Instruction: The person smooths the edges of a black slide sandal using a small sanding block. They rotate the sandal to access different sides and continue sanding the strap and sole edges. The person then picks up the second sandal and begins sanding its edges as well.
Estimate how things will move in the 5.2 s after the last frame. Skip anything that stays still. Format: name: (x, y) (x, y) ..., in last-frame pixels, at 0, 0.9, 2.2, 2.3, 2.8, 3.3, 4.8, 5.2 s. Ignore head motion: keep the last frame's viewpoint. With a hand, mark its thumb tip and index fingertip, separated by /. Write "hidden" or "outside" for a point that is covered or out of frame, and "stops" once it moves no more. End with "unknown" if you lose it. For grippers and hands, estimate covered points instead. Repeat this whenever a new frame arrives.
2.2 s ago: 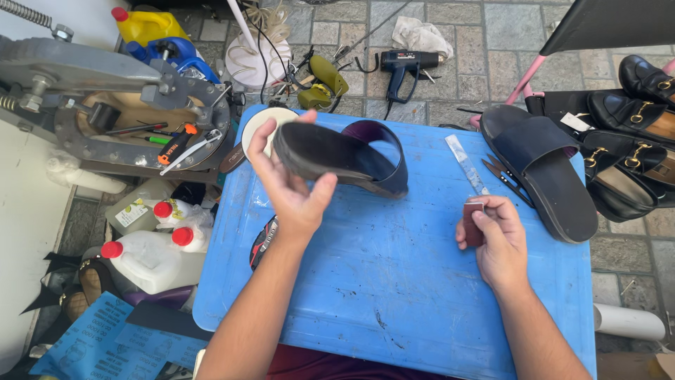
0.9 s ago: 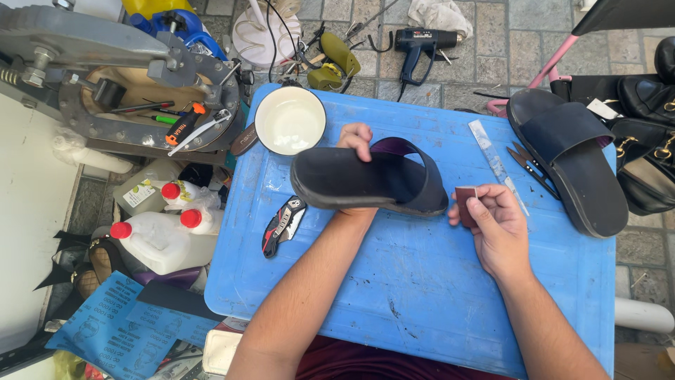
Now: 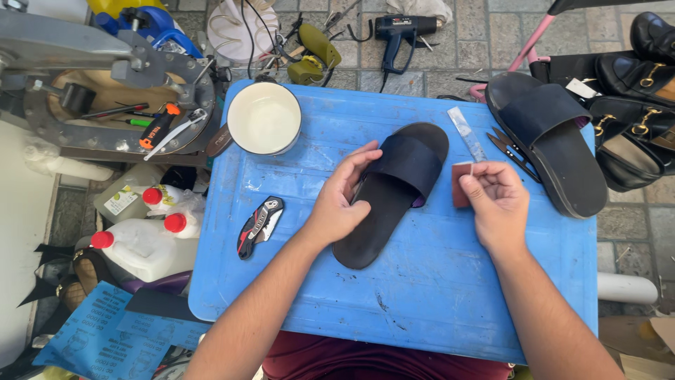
black slide sandal: (391, 194) (411, 194) (412, 196) (411, 195) (411, 194) (411, 193) (420, 187) (415, 184)
small reddish-brown sanding block: (461, 185) (439, 182) (431, 180) (436, 183) (440, 187) (431, 182) (458, 177) (440, 165)
left hand: (366, 204)/(380, 151) (425, 181)/(438, 156) (421, 177)/(437, 156) (418, 179)/(435, 156) (417, 182)/(435, 158) (420, 179)/(433, 155) (433, 191)/(394, 136) (419, 158)/(413, 139)
right hand: (468, 178)/(474, 171) (437, 183)/(446, 178) (434, 182)/(440, 180) (441, 186)/(447, 183) (442, 187)/(450, 186) (437, 185)/(442, 180) (469, 179)/(476, 177) (439, 166)/(449, 161)

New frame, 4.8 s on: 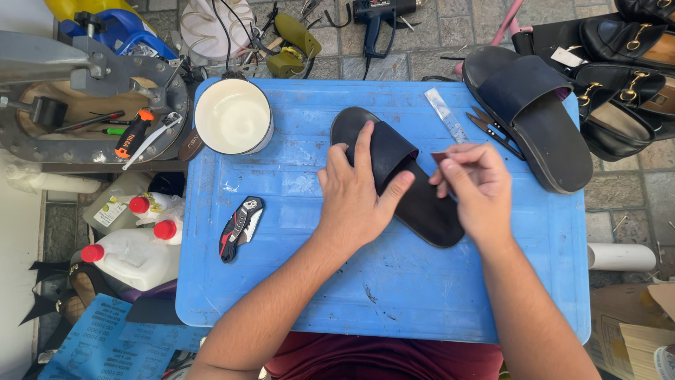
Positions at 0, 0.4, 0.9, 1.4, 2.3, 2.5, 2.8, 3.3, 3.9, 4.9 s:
black slide sandal: (399, 175) (394, 173) (387, 140) (385, 178) (380, 176) stops
small reddish-brown sanding block: (440, 160) (421, 150) (414, 125) (403, 153) (393, 156) (398, 153) (402, 158) (393, 165) (394, 159) (383, 165)
left hand: (413, 178)/(368, 124) (395, 146)/(389, 125) (375, 127)/(372, 117) (388, 135)/(383, 129) (381, 144)/(379, 135) (374, 143)/(367, 135) (401, 160)/(399, 145) (379, 173)/(394, 153) (385, 141)/(380, 127) (384, 135)/(382, 128)
right hand: (451, 162)/(458, 160) (420, 151)/(428, 145) (414, 133)/(422, 122) (396, 167)/(406, 148) (391, 172)/(394, 159) (396, 170)/(401, 157) (399, 170)/(407, 165) (392, 176)/(397, 161) (390, 175)/(393, 162) (384, 179)/(386, 170)

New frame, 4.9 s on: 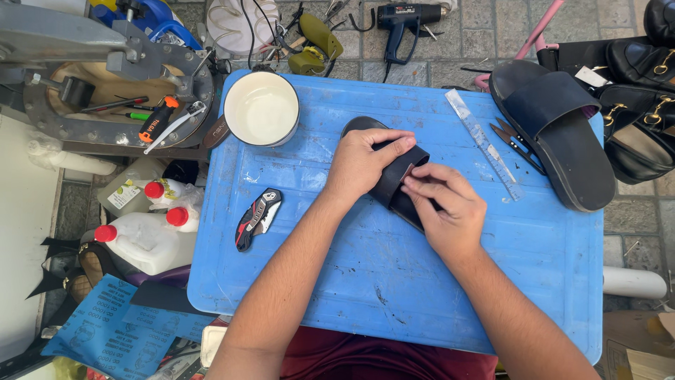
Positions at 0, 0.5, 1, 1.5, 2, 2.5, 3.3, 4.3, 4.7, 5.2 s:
small reddish-brown sanding block: (408, 172) (424, 156) (412, 167) (407, 170) (410, 176) (423, 163) (406, 169) (402, 173) (412, 167) (418, 163)
right hand: (408, 186)/(412, 177) (418, 177)/(421, 167) (411, 185)/(415, 174) (406, 185)/(410, 178) (414, 188)/(416, 182) (422, 179)/(424, 162) (412, 183)/(411, 172) (405, 188)/(406, 175) (410, 183)/(412, 170) (415, 181)/(416, 168)

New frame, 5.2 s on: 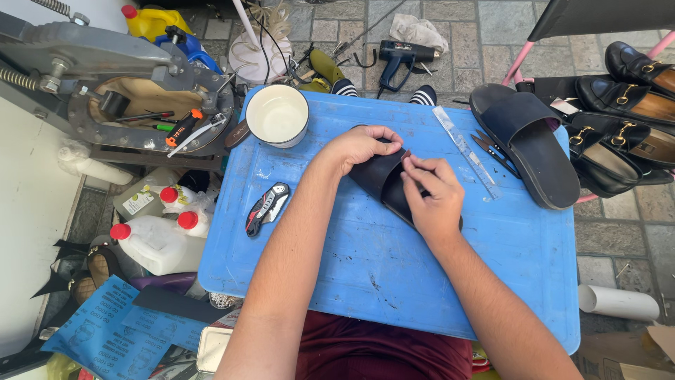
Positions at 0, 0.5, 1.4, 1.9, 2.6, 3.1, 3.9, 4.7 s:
small reddish-brown sanding block: (406, 158) (416, 157) (398, 163) (391, 173) (393, 172) (385, 177) (391, 174) (401, 163)
left hand: (401, 147)/(402, 145) (389, 141)/(385, 137) (390, 147)/(379, 140) (387, 142)/(382, 138) (385, 141)/(382, 138) (383, 141)/(381, 138) (377, 138)/(380, 136) (375, 136)/(381, 136)
right hand: (404, 174)/(405, 161) (418, 170)/(420, 159) (401, 168)/(406, 166) (394, 175)/(399, 176) (393, 175)/(398, 177) (389, 180)/(394, 180) (393, 175)/(398, 177) (401, 169)/(406, 171)

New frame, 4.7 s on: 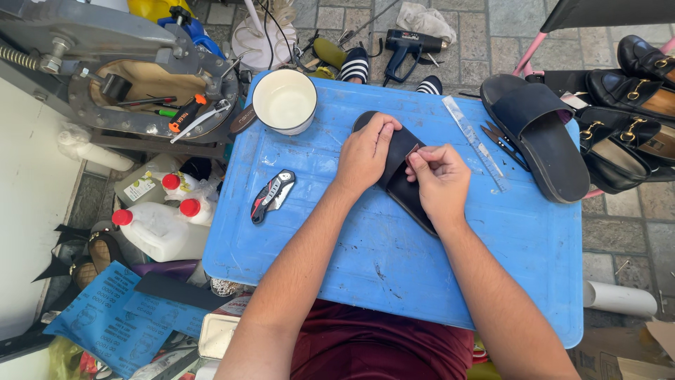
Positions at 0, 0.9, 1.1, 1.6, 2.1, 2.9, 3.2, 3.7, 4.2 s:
small reddish-brown sanding block: (413, 153) (393, 174) (407, 155) (394, 173) (392, 178) (389, 180) (388, 182) (393, 177) (408, 158)
right hand: (413, 159)/(419, 161) (397, 176)/(400, 176) (409, 162)/(413, 162) (400, 175)/(406, 175) (396, 177)/(401, 178) (396, 177)/(403, 178) (394, 183)/(400, 183) (399, 173)/(405, 173) (407, 160)/(412, 160)

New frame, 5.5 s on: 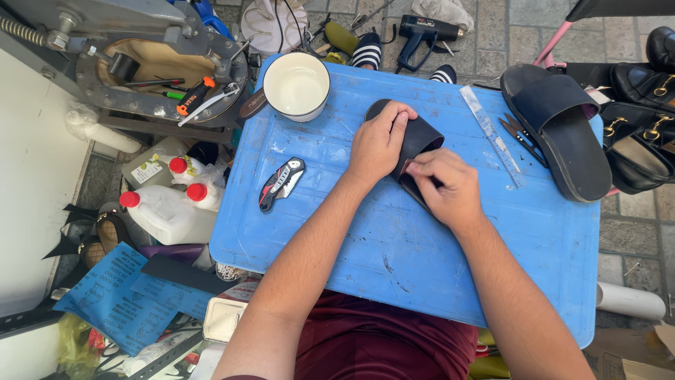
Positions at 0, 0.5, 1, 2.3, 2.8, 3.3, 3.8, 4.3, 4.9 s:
small reddish-brown sanding block: (407, 167) (398, 175) (408, 165) (395, 176) (402, 168) (406, 166) (398, 175) (399, 172) (421, 164)
right hand: (412, 171)/(413, 171) (408, 179)/(407, 179) (414, 167)/(414, 169) (401, 183)/(402, 181) (408, 173)/(411, 172) (411, 172)/(411, 170) (403, 183)/(406, 180) (406, 178)/(407, 174) (424, 169)/(430, 157)

